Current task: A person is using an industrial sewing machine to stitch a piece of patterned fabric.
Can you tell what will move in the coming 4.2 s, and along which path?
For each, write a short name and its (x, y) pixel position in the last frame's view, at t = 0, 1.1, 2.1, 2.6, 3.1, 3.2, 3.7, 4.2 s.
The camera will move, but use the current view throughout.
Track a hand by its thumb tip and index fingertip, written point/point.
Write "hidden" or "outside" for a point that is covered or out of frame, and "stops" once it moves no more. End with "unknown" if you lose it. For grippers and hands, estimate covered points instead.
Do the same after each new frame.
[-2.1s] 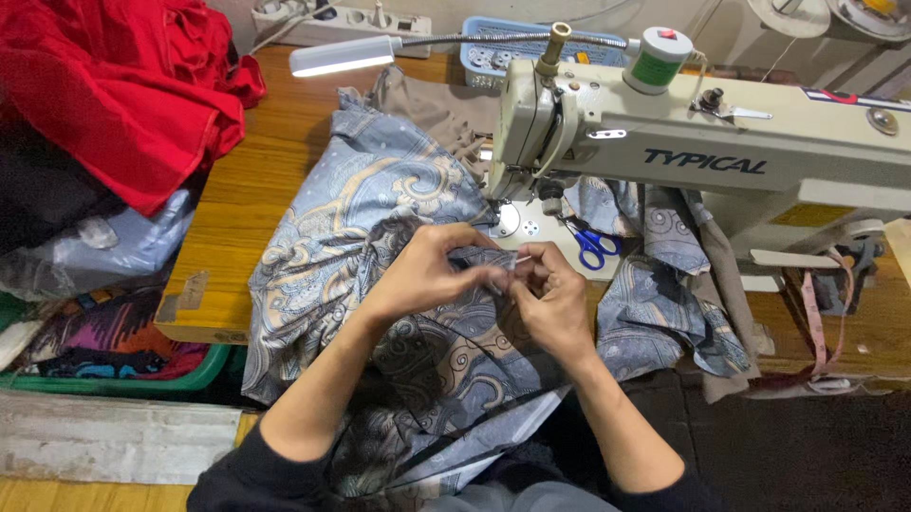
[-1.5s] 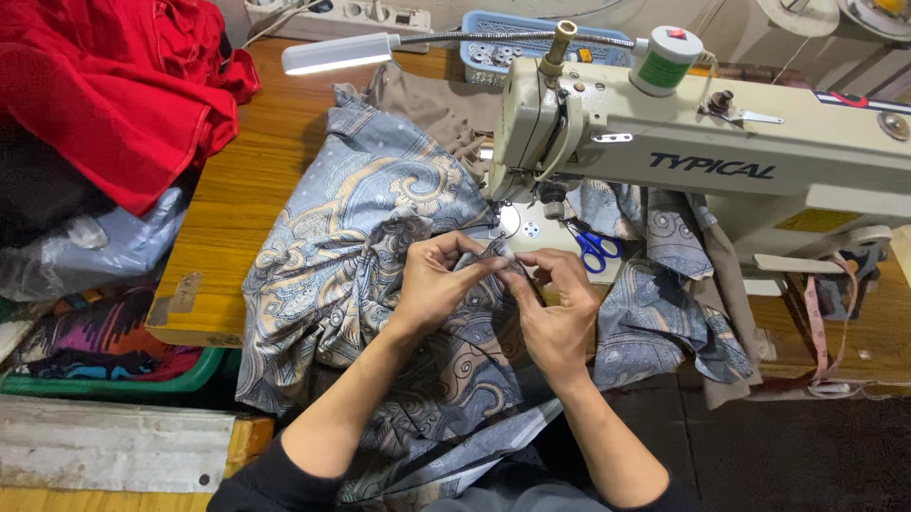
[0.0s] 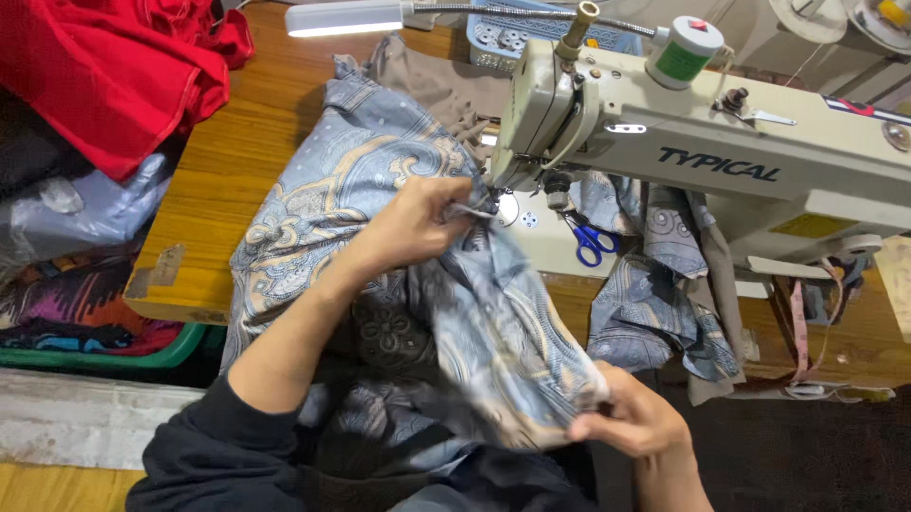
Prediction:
blue-grey patterned fabric: (391, 256) (397, 246) (391, 227) (394, 223) stops
left hand: (457, 220)/(446, 218) (474, 246)/(482, 245) (506, 218)/(496, 227) (502, 217)/(506, 216) (493, 218)/(498, 215) (492, 215)/(498, 214) (505, 218)/(507, 214) (502, 216)/(506, 211)
right hand: (571, 431)/(554, 414) (544, 294)/(544, 271) (507, 240)/(510, 237) (514, 237)/(517, 235) (517, 241)/(520, 234) (521, 244)/(519, 238) (512, 243)/(516, 232) (515, 218)/(516, 231)

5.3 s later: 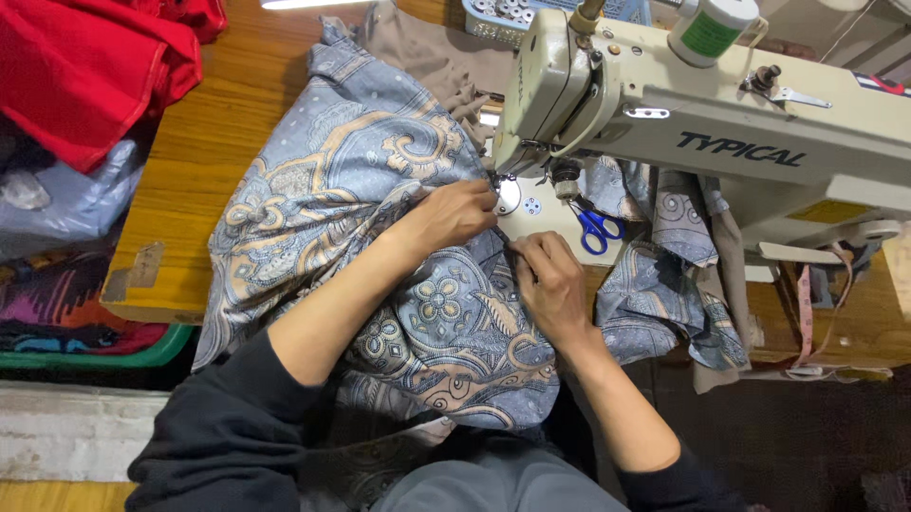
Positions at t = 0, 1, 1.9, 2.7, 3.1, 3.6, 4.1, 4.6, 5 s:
left hand: (488, 216)/(483, 224) (493, 287)/(497, 232) (484, 262)/(491, 213) (483, 258)/(500, 206) (485, 252)/(511, 204) stops
right hand: (521, 253)/(511, 248) (525, 277)/(509, 265) (513, 265)/(499, 243) (513, 260)/(502, 236) (515, 259)/(500, 236) (588, 242)/(597, 233) (594, 241)/(598, 236) (509, 241)/(511, 230) (518, 245)/(502, 237)

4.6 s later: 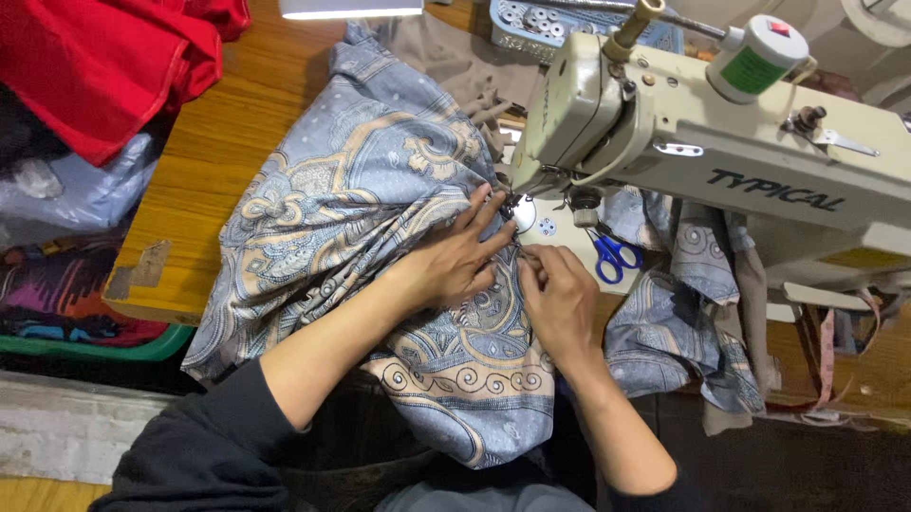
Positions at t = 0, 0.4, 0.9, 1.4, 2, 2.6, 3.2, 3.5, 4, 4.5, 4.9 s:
blue-grey patterned fabric: (382, 235) (378, 237) (376, 231) (375, 227) (374, 224) (375, 220) (369, 230) stops
left hand: (490, 270)/(519, 227) (489, 268)/(522, 222) (492, 258)/(511, 210) (492, 251)/(510, 199) (490, 247)/(509, 196) (487, 239)/(510, 190) (483, 269)/(502, 231) (507, 299)/(505, 251) (498, 279)/(508, 258) (499, 282)/(516, 246) (499, 285)/(521, 252)
right hand: (521, 262)/(524, 250) (530, 267)/(514, 257) (521, 277)/(513, 254) (515, 273)/(514, 245) (511, 276)/(514, 241) (511, 269)/(511, 234) (528, 294)/(539, 258) (532, 309)/(540, 278) (521, 312)/(529, 291) (527, 308)/(528, 305) (528, 318)/(530, 301)

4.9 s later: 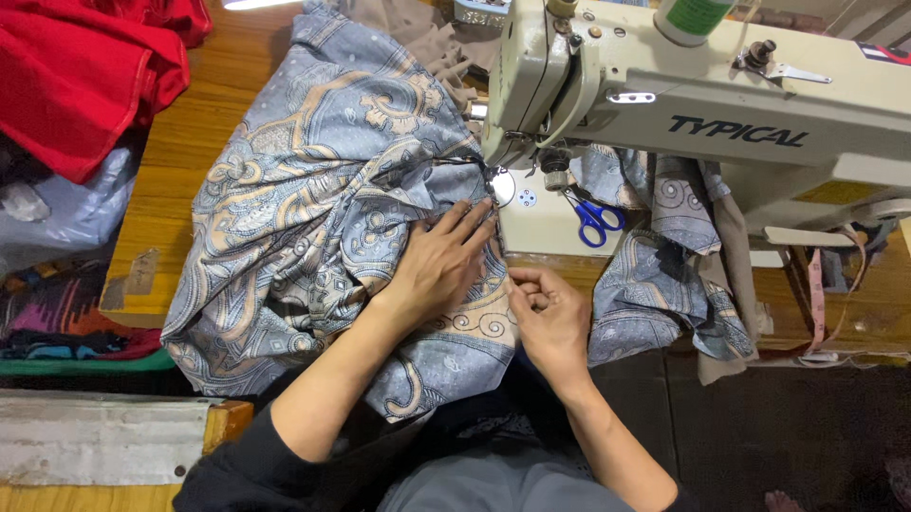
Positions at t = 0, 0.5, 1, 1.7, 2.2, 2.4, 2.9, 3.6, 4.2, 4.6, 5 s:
left hand: (481, 256)/(499, 221) (471, 254)/(499, 218) (470, 254)/(495, 216) (471, 254)/(491, 215) (476, 246)/(492, 208) (478, 244)/(493, 205) (479, 239)/(493, 201) (480, 229)/(477, 203) (477, 213)/(479, 189) (462, 139)/(465, 139) (454, 163)/(450, 150)
right hand: (512, 283)/(512, 267) (497, 301)/(491, 288) (490, 302)/(481, 280) (491, 299)/(483, 274) (493, 291)/(484, 268) (495, 290)/(485, 267) (498, 282)/(489, 262) (499, 268)/(487, 248) (496, 257)/(483, 237) (596, 231)/(603, 222) (590, 235)/(598, 234)

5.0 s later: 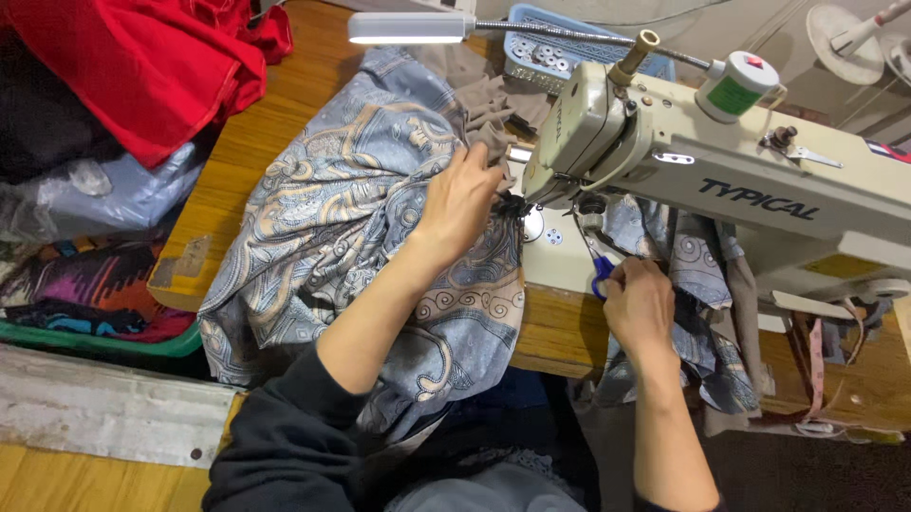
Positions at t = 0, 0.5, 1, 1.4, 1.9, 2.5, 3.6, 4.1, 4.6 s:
blue-handled scissors: (599, 266) (529, 285) (514, 255) (504, 247) (576, 282) (597, 269) stops
left hand: (489, 199)/(489, 186) (484, 205)/(491, 188) (484, 200)/(479, 190) (481, 209)/(477, 200) (478, 174)/(487, 172) (498, 281)/(511, 262) (502, 301)/(523, 273) (501, 298)/(526, 285) (495, 302)/(524, 284)
right hand: (607, 282)/(615, 283) (519, 289)/(523, 285) (507, 235)/(496, 260) (493, 236)/(488, 255) (572, 294)/(584, 293) (509, 316)/(528, 284) (525, 342)/(534, 325) (519, 343)/(513, 332) (519, 350)/(512, 335)

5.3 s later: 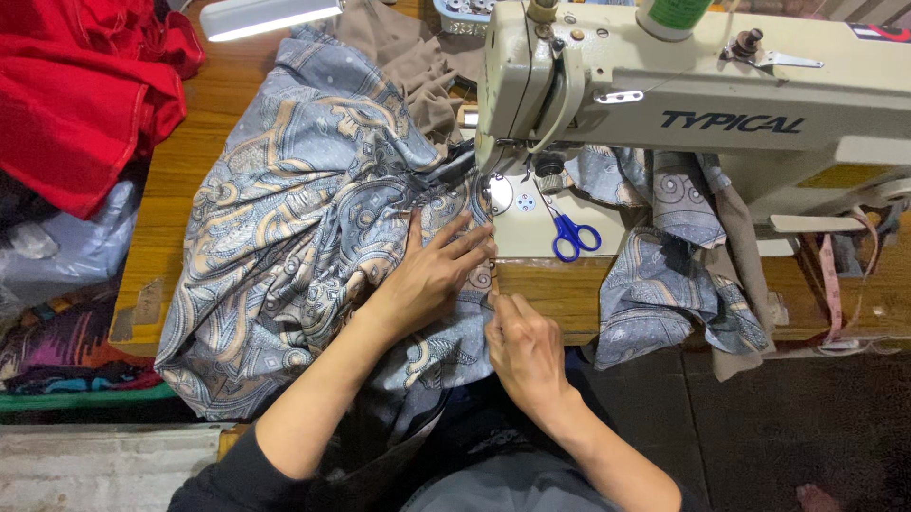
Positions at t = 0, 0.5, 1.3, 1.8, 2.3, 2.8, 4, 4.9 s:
blue-grey patterned fabric: (327, 239) (327, 237) (328, 236) (326, 240) (326, 239) (327, 240) (328, 242) (344, 257)
left hand: (459, 271)/(497, 250) (462, 261)/(494, 240) (474, 261)/(493, 238) (474, 256)/(491, 244) (469, 266)/(495, 236) (464, 259)/(491, 232) (465, 269)/(470, 251) (494, 288)/(481, 243)
right hand: (497, 316)/(490, 303) (493, 309)/(487, 295) (493, 297)/(486, 283) (494, 287)/(487, 274) (495, 282)/(487, 272) (495, 275)/(483, 252) (457, 307)/(459, 282) (503, 300)/(518, 260)

